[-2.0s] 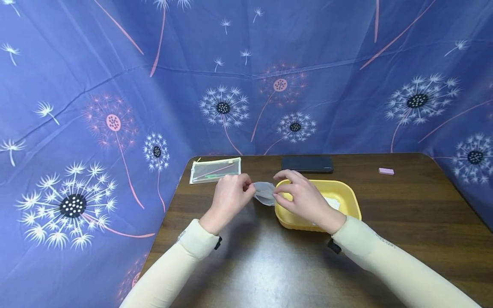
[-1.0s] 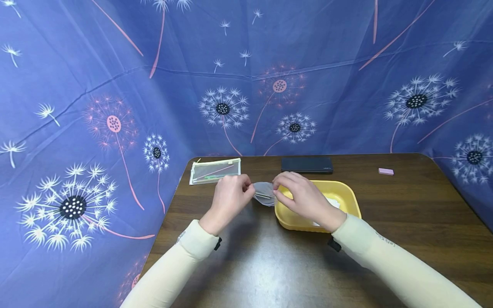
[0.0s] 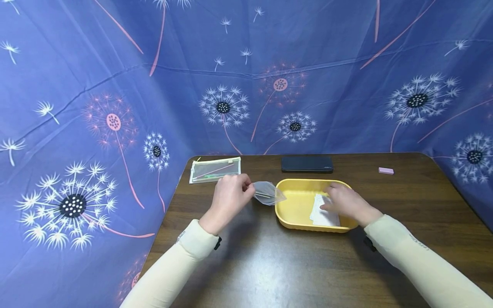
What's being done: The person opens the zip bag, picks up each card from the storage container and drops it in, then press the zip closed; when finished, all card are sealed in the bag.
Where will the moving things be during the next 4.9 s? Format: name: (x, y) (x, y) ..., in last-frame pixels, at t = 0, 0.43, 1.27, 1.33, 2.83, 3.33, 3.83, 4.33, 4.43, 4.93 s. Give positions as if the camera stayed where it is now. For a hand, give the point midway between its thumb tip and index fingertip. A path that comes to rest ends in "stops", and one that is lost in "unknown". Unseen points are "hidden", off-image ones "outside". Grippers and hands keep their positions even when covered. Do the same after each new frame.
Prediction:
white card: (325, 211) (323, 210) (324, 210) (325, 210) (301, 188) (283, 191) (273, 195) (266, 196) stops
right hand: (328, 201) (330, 215) (330, 204) (330, 202) (318, 181) (303, 184) (290, 193) (280, 197) (278, 197) (274, 196)

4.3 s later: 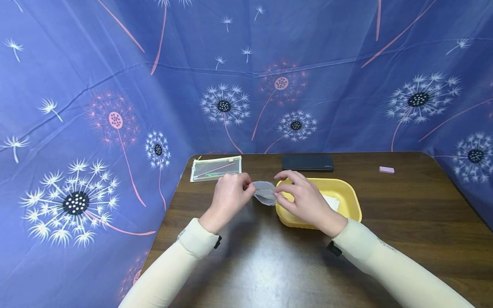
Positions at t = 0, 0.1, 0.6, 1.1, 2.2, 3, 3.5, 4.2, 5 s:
white card: (330, 204) (330, 204) (330, 204) (330, 204) (330, 204) (330, 204) (315, 208) stops
right hand: (281, 196) (279, 195) (274, 194) (271, 195) (297, 182) (328, 203) (330, 209) (329, 206) (329, 194)

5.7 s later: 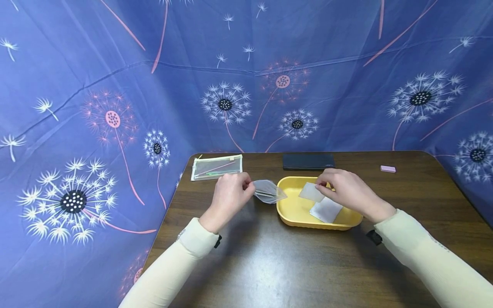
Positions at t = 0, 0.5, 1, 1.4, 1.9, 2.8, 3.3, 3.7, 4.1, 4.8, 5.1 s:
white card: (312, 192) (294, 178) (281, 188) (275, 192) (270, 193) (266, 192) hidden hidden hidden hidden hidden
right hand: (323, 190) (314, 179) (299, 189) (292, 193) (282, 195) (276, 195) (287, 190) (306, 184) (326, 187) (333, 211) (332, 214)

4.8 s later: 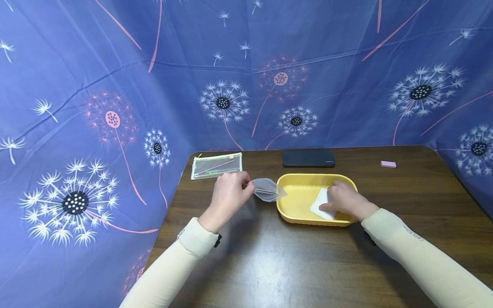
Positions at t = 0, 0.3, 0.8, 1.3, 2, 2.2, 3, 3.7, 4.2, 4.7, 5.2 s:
white card: (324, 204) (323, 204) (323, 203) (325, 201) (320, 198) (313, 194) (278, 191) (270, 193) (267, 191) (265, 191) hidden
right hand: (332, 207) (332, 211) (329, 202) (331, 192) (323, 191) (320, 186) (302, 187) (285, 192) (276, 193) (278, 192) (291, 185)

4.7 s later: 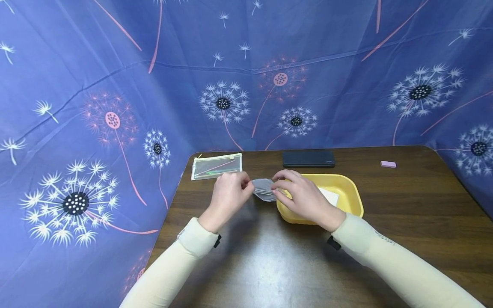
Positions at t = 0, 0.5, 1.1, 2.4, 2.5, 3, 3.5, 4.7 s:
white card: (328, 198) (328, 198) (328, 198) (321, 203) (321, 202) (321, 201) (321, 199) (307, 182)
right hand: (278, 192) (291, 186) (319, 179) (330, 203) (329, 202) (329, 196) (330, 188) (324, 180)

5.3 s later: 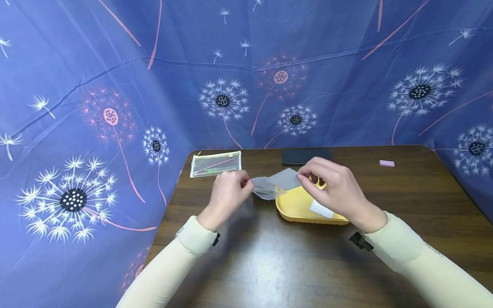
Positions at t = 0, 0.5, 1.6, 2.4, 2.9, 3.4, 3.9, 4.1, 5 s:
white card: (286, 180) (273, 187) (265, 188) hidden hidden hidden hidden hidden hidden
right hand: (306, 180) (291, 187) (277, 189) (283, 184) (311, 177) (328, 189) (330, 199) stops

